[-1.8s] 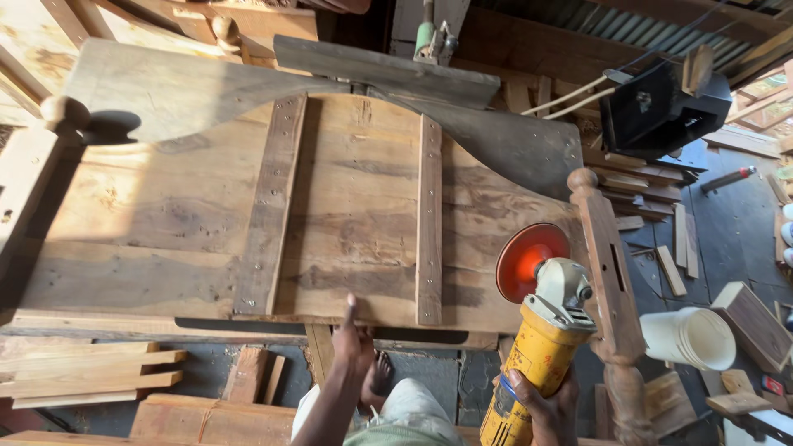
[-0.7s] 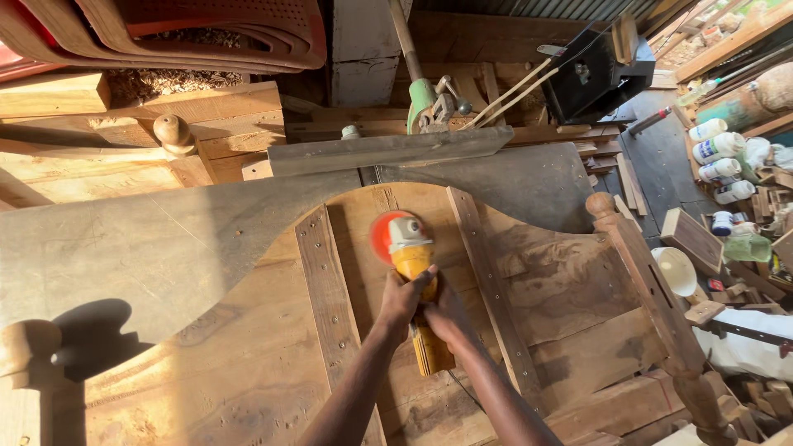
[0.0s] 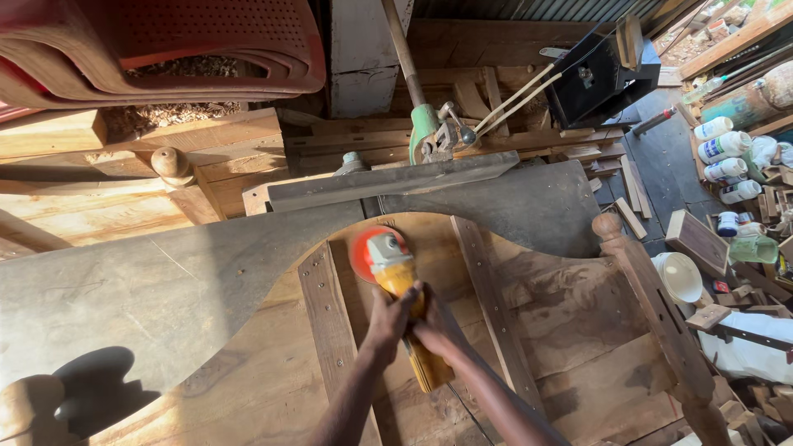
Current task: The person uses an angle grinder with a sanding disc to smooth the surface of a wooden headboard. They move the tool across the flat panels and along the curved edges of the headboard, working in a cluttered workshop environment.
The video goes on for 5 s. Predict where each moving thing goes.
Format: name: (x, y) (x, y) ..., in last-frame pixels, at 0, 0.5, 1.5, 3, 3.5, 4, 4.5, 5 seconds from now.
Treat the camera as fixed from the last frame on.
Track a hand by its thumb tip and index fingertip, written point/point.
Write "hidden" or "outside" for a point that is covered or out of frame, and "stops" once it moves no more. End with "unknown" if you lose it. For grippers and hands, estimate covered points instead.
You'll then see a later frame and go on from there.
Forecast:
yellow angle grinder with orange sanding disc: (398, 286) (401, 260) (396, 259) (438, 284) (426, 299) (402, 264) (403, 256) (421, 262)
left hand: (416, 283)/(400, 282) (416, 254)/(403, 252) (412, 252)/(402, 253) (454, 283)/(438, 279) (442, 294)/(426, 291) (419, 261)/(407, 258) (418, 253)/(411, 251) (438, 258)/(431, 258)
right hand: (407, 317)/(413, 287) (410, 292)/(412, 265) (404, 290)/(410, 260) (443, 316)/(450, 289) (430, 332)/(437, 300) (407, 298)/(416, 270) (408, 287)/(415, 263) (424, 293)/(429, 270)

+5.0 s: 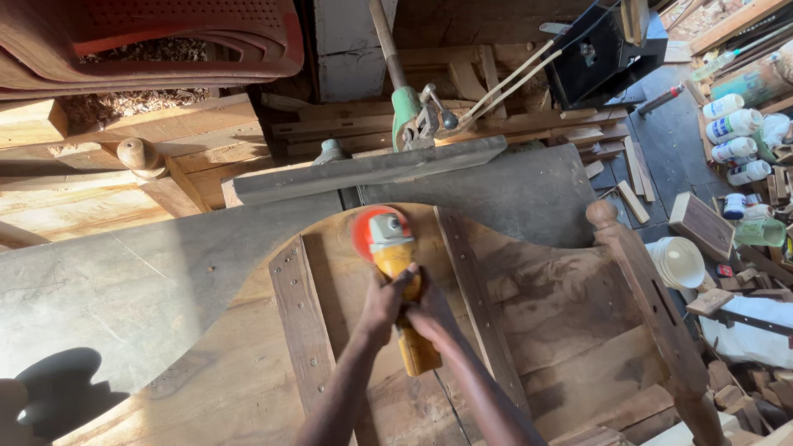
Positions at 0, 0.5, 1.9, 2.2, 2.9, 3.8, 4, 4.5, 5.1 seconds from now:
yellow angle grinder with orange sanding disc: (398, 270) (422, 343) (422, 253) (431, 276) (484, 420) outside outside (387, 429) (336, 300)
left hand: (413, 267)/(408, 265) (436, 343)/(422, 338) (437, 251)/(423, 249) (448, 275)/(433, 271) (505, 425)/(482, 408) outside outside (400, 434)/(394, 419) (346, 296)/(349, 295)
right hand: (401, 303)/(408, 277) (423, 380)/(431, 347) (424, 286)/(432, 258) (430, 310)/(440, 282) outside/(490, 428) outside outside outside/(398, 421) (343, 329)/(354, 300)

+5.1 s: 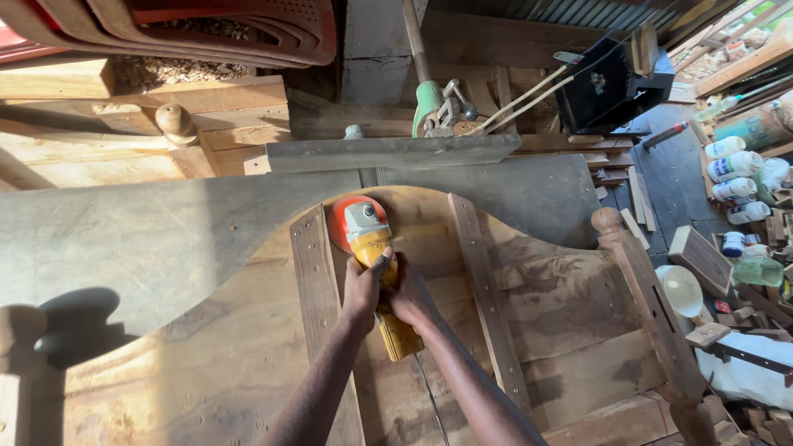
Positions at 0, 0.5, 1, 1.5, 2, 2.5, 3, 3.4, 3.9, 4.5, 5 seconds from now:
yellow angle grinder with orange sanding disc: (374, 258) (440, 264) (434, 352) (438, 393) outside outside outside outside outside outside outside
left hand: (388, 251)/(388, 253) (453, 261)/(440, 263) (448, 353)/(426, 341) (460, 393)/(446, 385) outside outside outside outside outside outside outside
right hand: (378, 287)/(389, 262) (435, 290)/(443, 267) (436, 389)/(446, 348) (442, 428)/(449, 387) outside outside outside outside outside outside outside

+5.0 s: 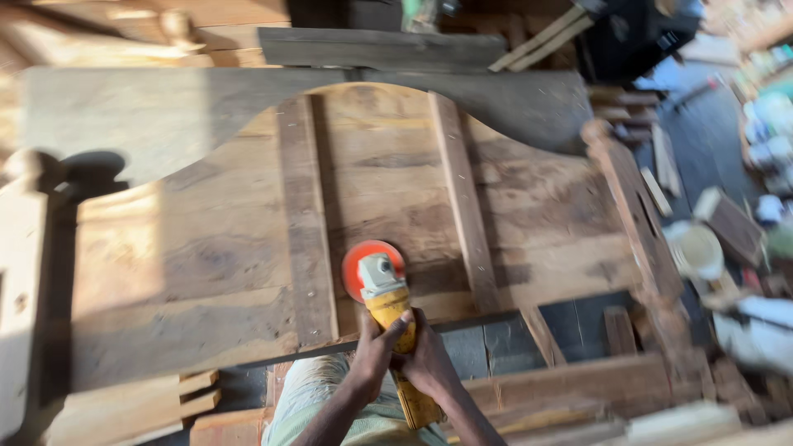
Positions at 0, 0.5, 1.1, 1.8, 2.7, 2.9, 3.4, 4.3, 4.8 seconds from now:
yellow angle grinder with orange sanding disc: (392, 317) (403, 333) (137, 380) (193, 366) (147, 379) (202, 374) (68, 390) (158, 364) (223, 344)
left hand: (405, 315)/(394, 310) (411, 338)/(397, 318) (119, 370)/(132, 363) (176, 367)/(177, 356) (147, 373)/(168, 369) (197, 370)/(212, 365) (71, 383)/(89, 374) (163, 364)/(159, 359) (228, 344)/(231, 338)
right hand: (386, 355)/(405, 316) (397, 369)/(417, 325) (162, 405)/(182, 361) (205, 390)/(223, 358) (146, 413)/(177, 376) (201, 414)/(224, 376) (59, 435)/(101, 377) (161, 400)/(185, 360) (230, 377)/(255, 341)

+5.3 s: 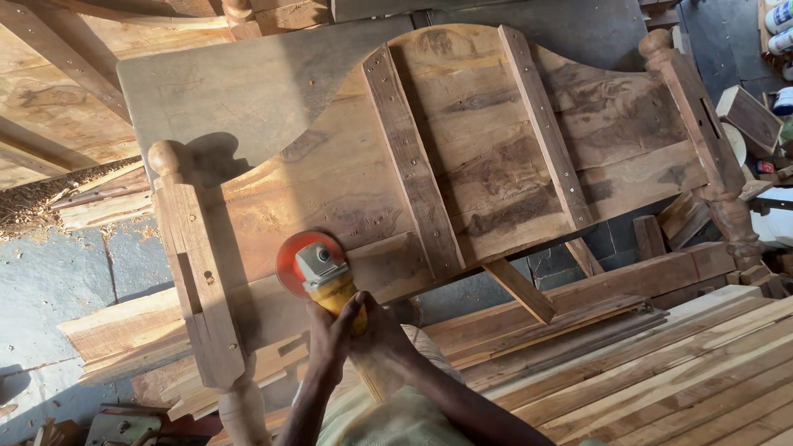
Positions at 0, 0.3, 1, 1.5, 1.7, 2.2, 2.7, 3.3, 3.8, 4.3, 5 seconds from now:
yellow angle grinder with orange sanding disc: (338, 301) (383, 283) (312, 313) (380, 297) (316, 309) (380, 315) (315, 331) (405, 300) (383, 340) (384, 352) (404, 337)
left hand: (358, 295)/(343, 290) (400, 281)/(389, 275) (323, 304)/(316, 293) (395, 294)/(381, 285) (327, 304)/(318, 296) (394, 315)/(382, 305) (329, 324)/(323, 315) (422, 302)/(402, 293) (397, 338)/(382, 324) (398, 346)/(386, 333) (418, 343)/(396, 333)
right hand: (342, 335)/(356, 307) (381, 314)/(398, 287) (324, 343)/(329, 300) (379, 328)/(398, 294) (319, 346)/(332, 298) (386, 351)/(394, 316) (327, 364)/(332, 316) (407, 335)/(418, 301) (383, 377)/(394, 315) (387, 384)/(395, 330) (408, 375)/(414, 334)

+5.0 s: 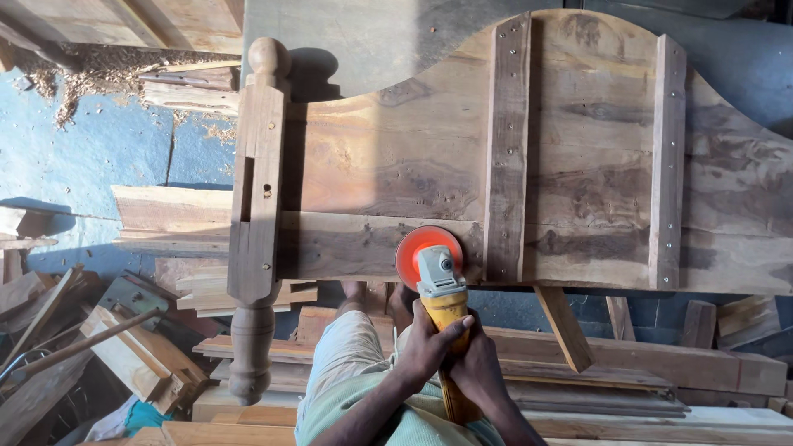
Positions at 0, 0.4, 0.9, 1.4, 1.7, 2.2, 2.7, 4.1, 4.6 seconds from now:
yellow angle grinder with orange sanding disc: (446, 313) (348, 302) (382, 250) (335, 144) (397, 150) (365, 128) (394, 149) (441, 140) (343, 129)
left hand: (462, 322)/(439, 307) (360, 299)/(349, 284) (396, 244)/(386, 238) (349, 130)/(352, 135) (412, 140)/(408, 148) (378, 115)/(370, 126) (408, 136)/(399, 148) (460, 135)/(449, 142) (359, 114)/(366, 129)
right hand: (438, 351)/(455, 315) (349, 336)/(366, 291) (386, 280)/(397, 252) (345, 174)/(354, 151) (387, 178)/(401, 165) (373, 162)/(381, 139) (388, 175)/(402, 158) (424, 157)/(438, 153) (348, 157)/(360, 130)

